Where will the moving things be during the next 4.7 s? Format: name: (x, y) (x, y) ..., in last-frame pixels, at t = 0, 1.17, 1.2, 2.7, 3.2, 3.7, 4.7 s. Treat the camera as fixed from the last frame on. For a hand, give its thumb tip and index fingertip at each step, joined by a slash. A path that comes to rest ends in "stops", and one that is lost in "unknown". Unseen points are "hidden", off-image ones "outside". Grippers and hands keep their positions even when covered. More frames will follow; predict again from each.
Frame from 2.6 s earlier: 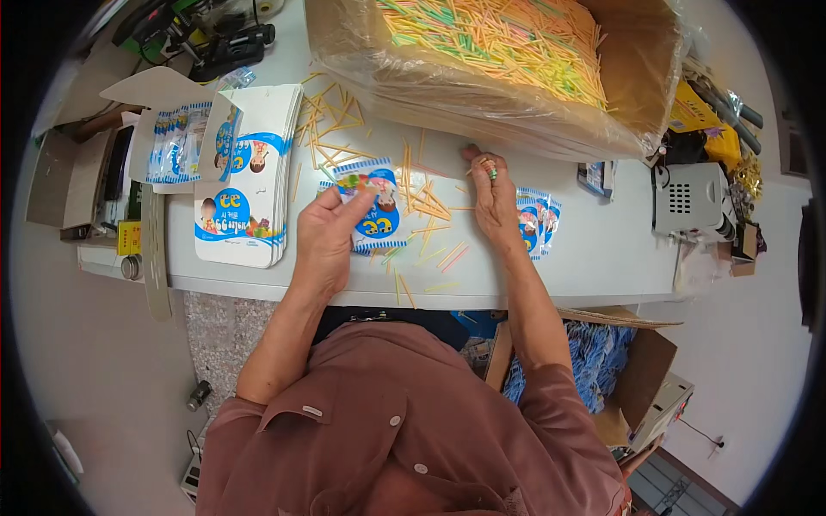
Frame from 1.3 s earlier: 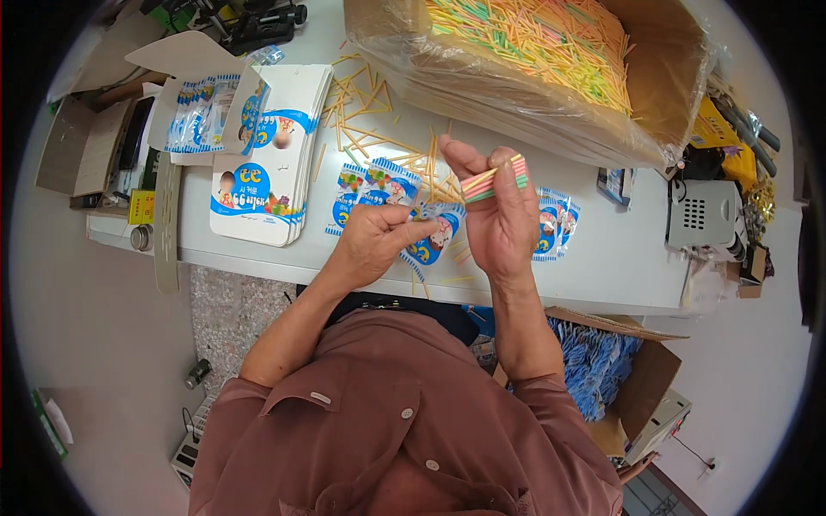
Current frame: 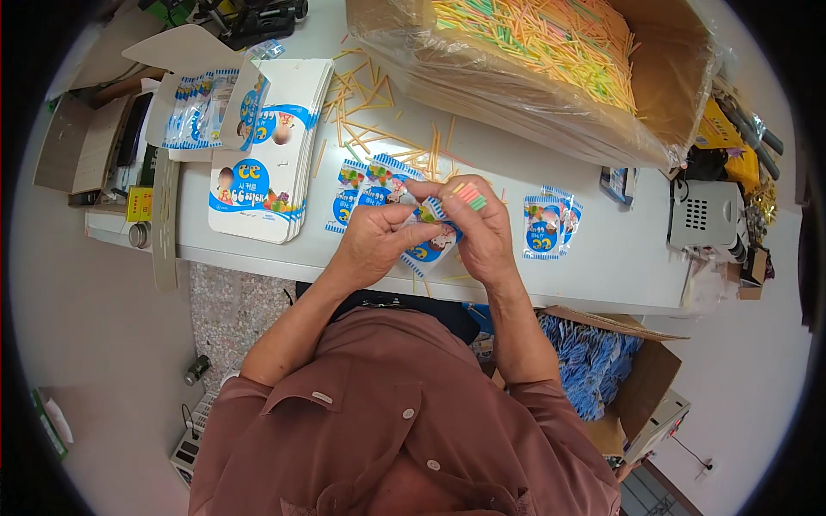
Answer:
blue and white candy packet: (430, 236) (532, 230) (533, 228) hidden (541, 228) stops
blue and white candy packet: (385, 186) (385, 186) (385, 186) (422, 164) (379, 168) (413, 203) (423, 227)
bunch of green and pink candy straws: hidden hidden hidden (487, 210) (529, 149) (506, 173) (497, 179)
left hand: (431, 233)/(435, 233) (385, 199)/(360, 180) (383, 197)/(361, 181) (401, 146)/(422, 141) (362, 150)/(377, 146) (412, 193)/(420, 191) (416, 218)/(423, 223)
right hand: (462, 193)/(447, 192) (543, 233)/(548, 229) (547, 230)/(553, 226) (504, 194)/(480, 207) (514, 151)/(502, 150) (508, 159)/(496, 154) (517, 165)/(500, 158)

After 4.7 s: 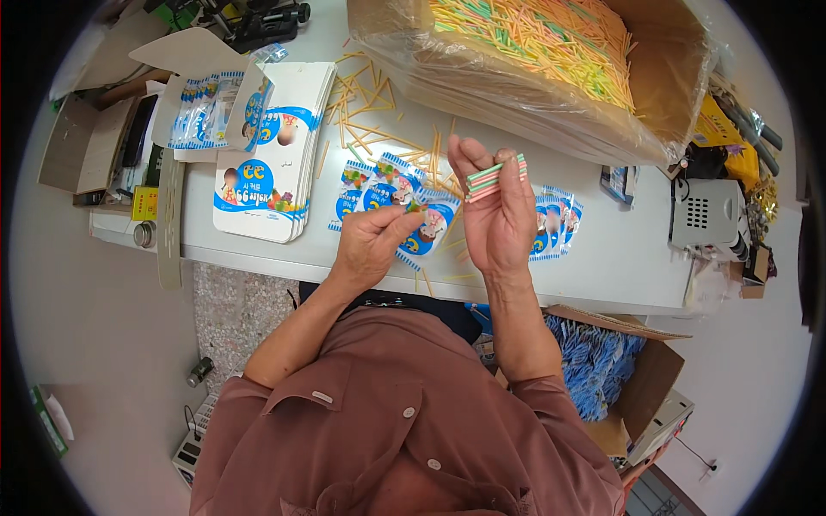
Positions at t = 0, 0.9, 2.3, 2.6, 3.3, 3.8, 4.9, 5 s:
blue and white candy packet: (425, 227) (432, 236) (526, 238) stops
blue and white candy packet: (386, 188) (386, 188) (384, 194) (390, 193) (378, 182) (321, 121) (379, 160) (389, 172)
bunch of green and pink candy straws: (496, 178) (461, 207) hidden hidden hidden hidden hidden hidden
bunch of orange candy straws: hidden hidden hidden hidden hidden outside (516, 157) (518, 163)
left hand: (418, 218)/(424, 223) (431, 232)/(430, 210) (369, 193)/(358, 191) (373, 201)/(365, 201) (368, 196)/(359, 194) (302, 132)/(319, 131) (369, 155)/(380, 152) (382, 166)/(391, 160)
right hand: (516, 164)/(498, 157) (475, 191)/(446, 190) (608, 65)/(611, 59) outside outside/(504, 4) outside (508, 156)/(504, 152) (516, 155)/(506, 153)

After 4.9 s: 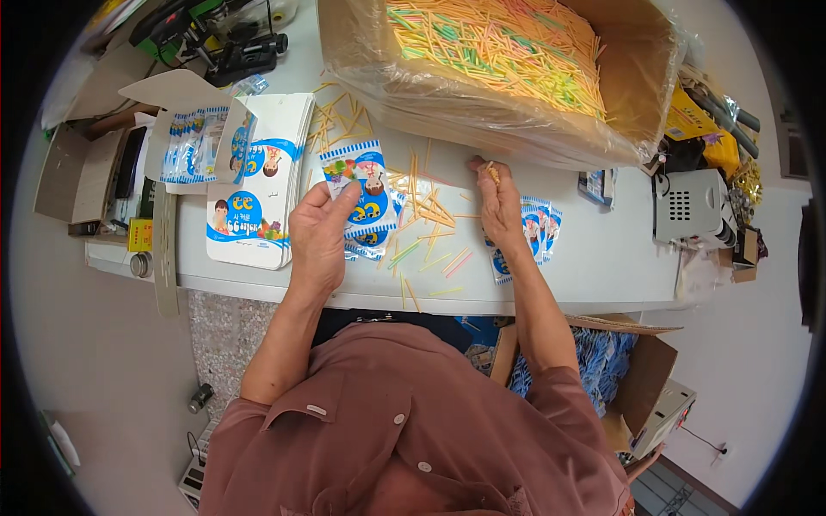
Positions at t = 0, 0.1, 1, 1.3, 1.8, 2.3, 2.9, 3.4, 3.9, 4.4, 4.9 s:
blue and white candy packet: (359, 187) (369, 197) (411, 235) (417, 243) (406, 242) (411, 247) (502, 253) stops
blue and white candy packet: hidden hidden hidden (368, 213) (368, 213) (368, 213) (368, 213) (363, 211) (366, 204) (353, 200) (338, 185)
bunch of orange candy straws: (492, 172) (494, 178) (456, 193) (469, 190) (440, 204) hidden hidden hidden hidden hidden hidden
bunch of mostly green candy straws: hidden hidden hidden hidden hidden hidden hidden hidden hidden (445, 3) outside
left hand: (349, 183)/(360, 179) (362, 193)/(370, 185) (397, 230)/(402, 235) (404, 242)/(405, 246) (404, 238)/(409, 234) (404, 242)/(411, 234) (387, 225)/(362, 202) (357, 206)/(341, 208) (356, 219)/(348, 220) (351, 217)/(344, 218) (335, 196)/(333, 207)
right hand: (484, 171)/(480, 167) (491, 170)/(482, 169) (479, 174)/(461, 171) (495, 168)/(477, 167) (435, 198)/(415, 194) (419, 224)/(406, 188) (512, 231)/(506, 228) (568, 160)/(571, 153) (450, 12)/(460, 15) (461, 11)/(473, 18) outside/(489, 8)

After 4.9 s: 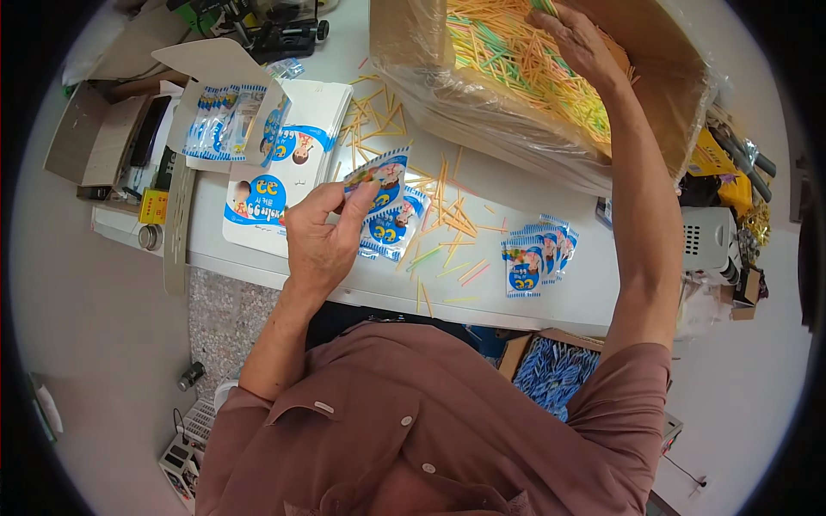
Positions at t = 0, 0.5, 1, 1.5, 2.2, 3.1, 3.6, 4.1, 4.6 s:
blue and white candy packet: (377, 182) (368, 133) (422, 178) (410, 216) (433, 250) (433, 262) (435, 254) (473, 253) (518, 265)
bunch of mostly green candy straws: (545, 9) (535, 87) (527, 196) (515, 181) (490, 207) (475, 220) hidden hidden hidden
left hand: (369, 192)/(363, 203) (351, 138)/(374, 137) (419, 181)/(424, 185) (407, 203)/(412, 196) (426, 236)/(433, 244) (431, 248)/(434, 254) (437, 251)/(443, 243) (425, 239)/(416, 217) (386, 212)/(368, 207)
right hand: (536, 13)/(538, 27) (530, 111)/(511, 125) (493, 203)/(476, 194) (501, 180)/(494, 177) (516, 187)/(498, 187) (486, 205)/(466, 210) (464, 227)/(443, 193) (483, 260)/(481, 246) (530, 256)/(538, 260)

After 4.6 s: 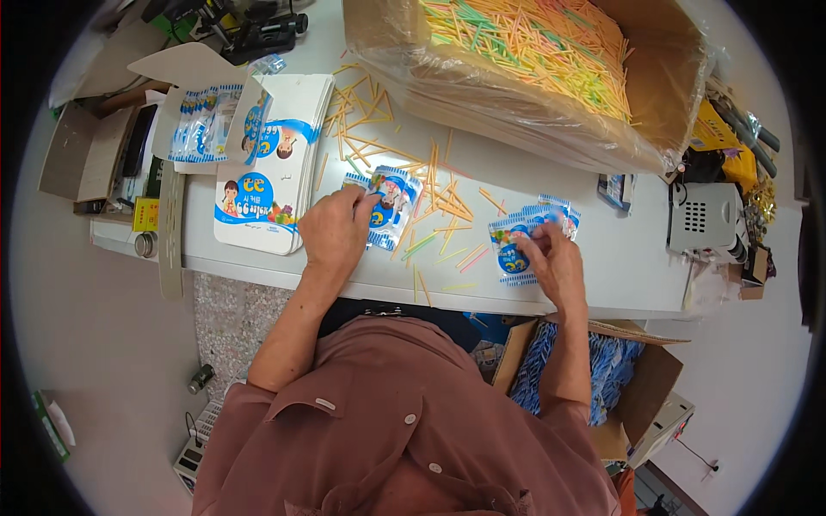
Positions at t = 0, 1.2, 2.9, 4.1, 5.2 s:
blue and white candy packet: (386, 203) (360, 183) (416, 212) (405, 231) (413, 240)
bunch of orange candy straws: hidden hidden (486, 197) (474, 185) (453, 198)
left hand: (377, 201)/(359, 196) (358, 202)/(353, 197) (412, 208)/(417, 211) (404, 226)/(405, 234) (414, 233)/(416, 239)
right hand: (530, 238)/(538, 242) outside (495, 183)/(479, 178) (489, 167)/(470, 165) (458, 185)/(443, 181)

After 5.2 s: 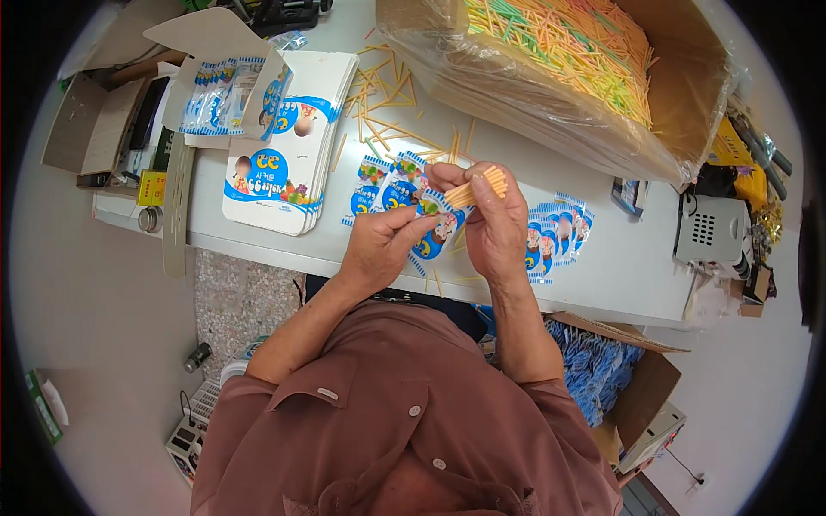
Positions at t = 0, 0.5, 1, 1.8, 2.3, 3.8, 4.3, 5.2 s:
blue and white candy packet: (432, 230) (432, 230) (435, 229) (524, 257) stops
blue and white candy packet: (401, 186) (401, 186) (401, 186) (401, 186) (408, 189) (490, 110) (433, 125) (411, 183)
bunch of green and orange candy straws: hidden hidden hidden hidden hidden hidden (498, 182) (530, 175)
left hand: (431, 222)/(432, 228) (428, 223)/(430, 228) (435, 223)/(442, 216) (411, 200)/(392, 178) (392, 184)/(377, 183) (442, 126)/(454, 126) (409, 135)/(422, 134) (407, 171)/(414, 163)
right hand: (481, 177)/(466, 171) (487, 177)/(476, 170) (464, 186)/(438, 169) (518, 255)/(524, 245) (565, 227)/(584, 216) (490, 197)/(480, 217) (479, 193)/(469, 198) (537, 160)/(521, 157)

